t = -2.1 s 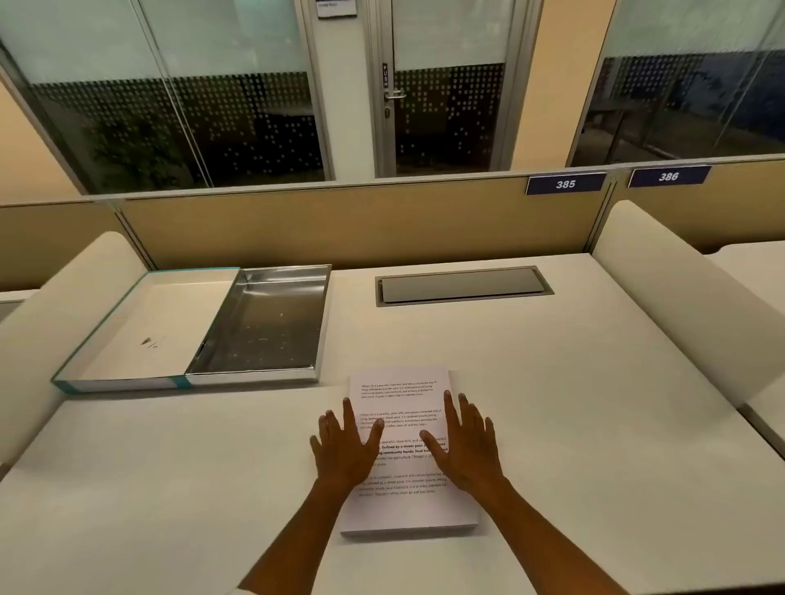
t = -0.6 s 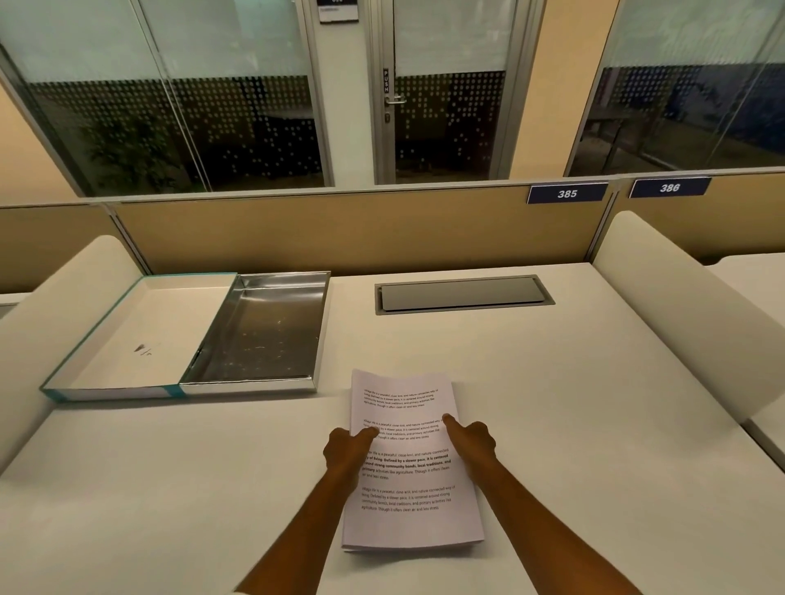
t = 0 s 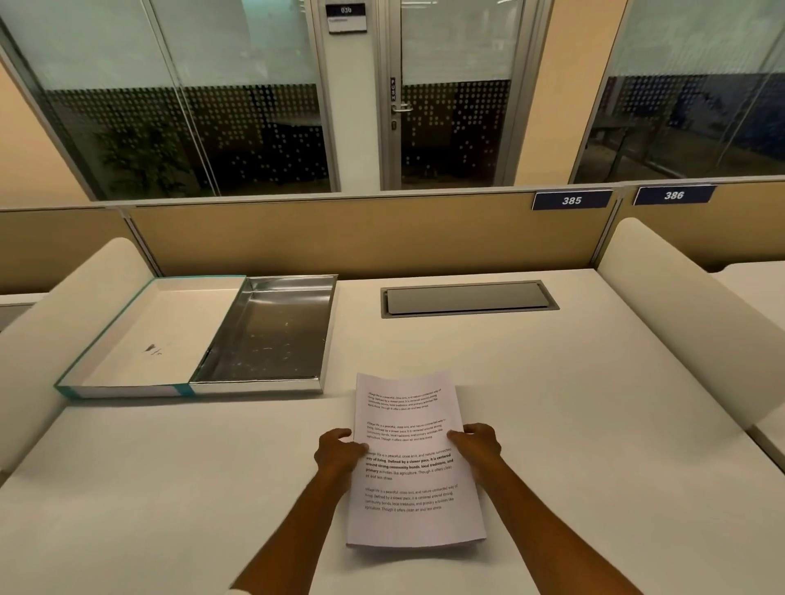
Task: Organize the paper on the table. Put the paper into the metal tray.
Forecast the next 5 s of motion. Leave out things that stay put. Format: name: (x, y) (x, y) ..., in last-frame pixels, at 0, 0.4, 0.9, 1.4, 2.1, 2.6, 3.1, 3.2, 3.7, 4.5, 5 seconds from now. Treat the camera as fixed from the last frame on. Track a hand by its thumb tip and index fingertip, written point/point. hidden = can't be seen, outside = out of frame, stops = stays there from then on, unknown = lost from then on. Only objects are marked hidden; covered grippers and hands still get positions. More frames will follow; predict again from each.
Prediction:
stack of printed paper: (411, 453) (412, 434) (411, 415) (413, 425) (405, 425) (413, 413) (408, 393) (400, 390) (331, 372) (270, 332) (275, 324)
left hand: (368, 450)/(352, 436) (366, 433)/(357, 420) (359, 428)/(350, 413) (341, 347)/(361, 369) (349, 348)/(363, 364) (358, 432)/(357, 415) (358, 405)/(355, 393) (351, 399)/(348, 389) (283, 373)/(282, 373) (229, 325)/(228, 331) (239, 319)/(239, 324)
right hand: (450, 435)/(454, 437) (457, 414)/(457, 408) (461, 411)/(468, 398) (485, 360)/(475, 356) (486, 348)/(477, 350) (464, 429)/(465, 407) (457, 396)/(455, 383) (450, 388)/(448, 377) (374, 361)/(371, 359) (302, 321)/(309, 321) (301, 313)/(308, 314)

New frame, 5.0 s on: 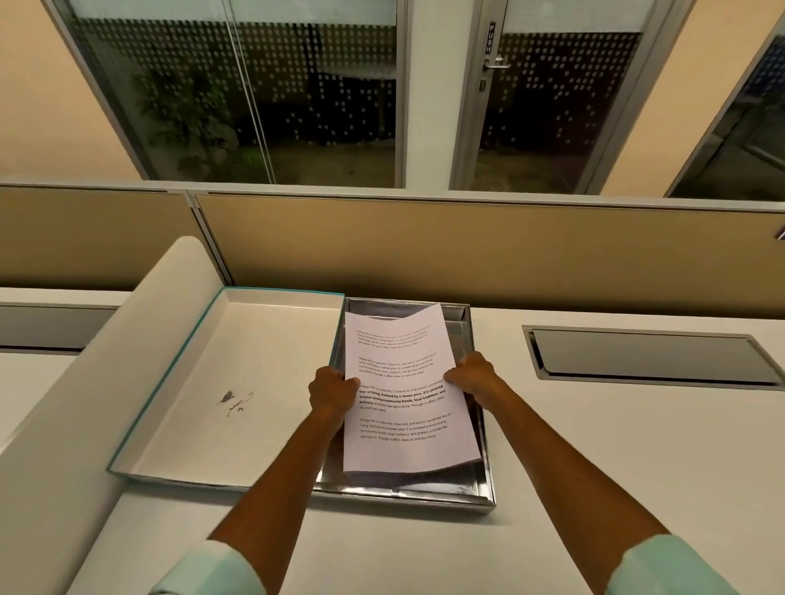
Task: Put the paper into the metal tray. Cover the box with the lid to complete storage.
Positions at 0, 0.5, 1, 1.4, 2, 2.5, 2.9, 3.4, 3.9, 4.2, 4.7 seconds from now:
teal and white box lid: (242, 383) (242, 383) (242, 383) (242, 383) (242, 383) (242, 383) (242, 383) (239, 384) (219, 354) (273, 333) (378, 363)
left hand: (358, 378)/(354, 382) (388, 433)/(362, 388) (372, 472)/(358, 403) (368, 461)/(362, 414) (367, 424)/(352, 412) (352, 436)/(338, 422) (237, 467)/(231, 490) (254, 480)/(237, 483) (252, 463)/(208, 441) (287, 465)/(252, 432) (335, 494)/(328, 442)
right hand: (440, 372)/(448, 372) (428, 415)/(441, 381) (432, 404)/(450, 410) (429, 456)/(460, 411) (437, 426)/(451, 430) (448, 436)/(473, 406) (487, 462)/(496, 445) (482, 474)/(487, 455) stops

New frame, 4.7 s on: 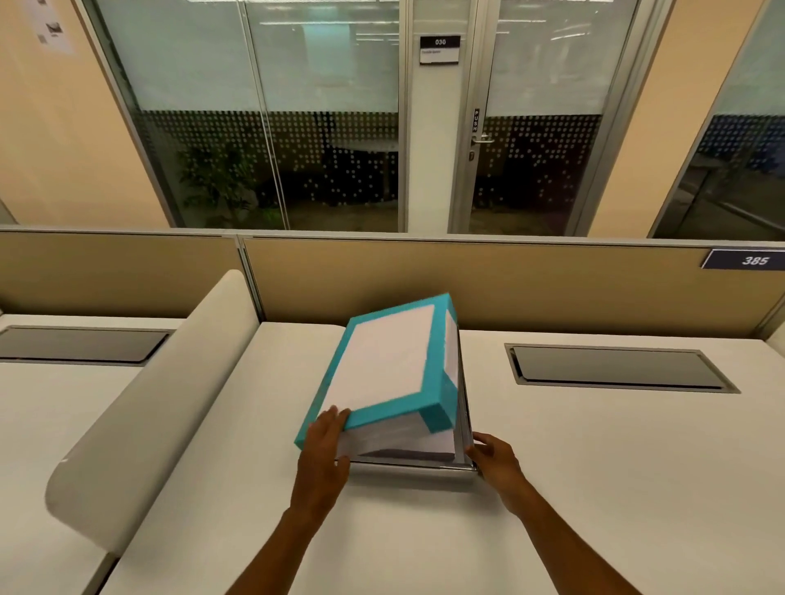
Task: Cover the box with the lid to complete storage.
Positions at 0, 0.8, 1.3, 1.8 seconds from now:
teal and white box lid: (383, 366) (399, 383) stops
left hand: (349, 455)/(344, 412) (342, 436)/(319, 431) (341, 434)/(327, 426) (383, 426)/(364, 397)
right hand: (465, 447)/(469, 436) (462, 417)/(466, 435) (468, 425)/(464, 437) (431, 428)/(449, 398)

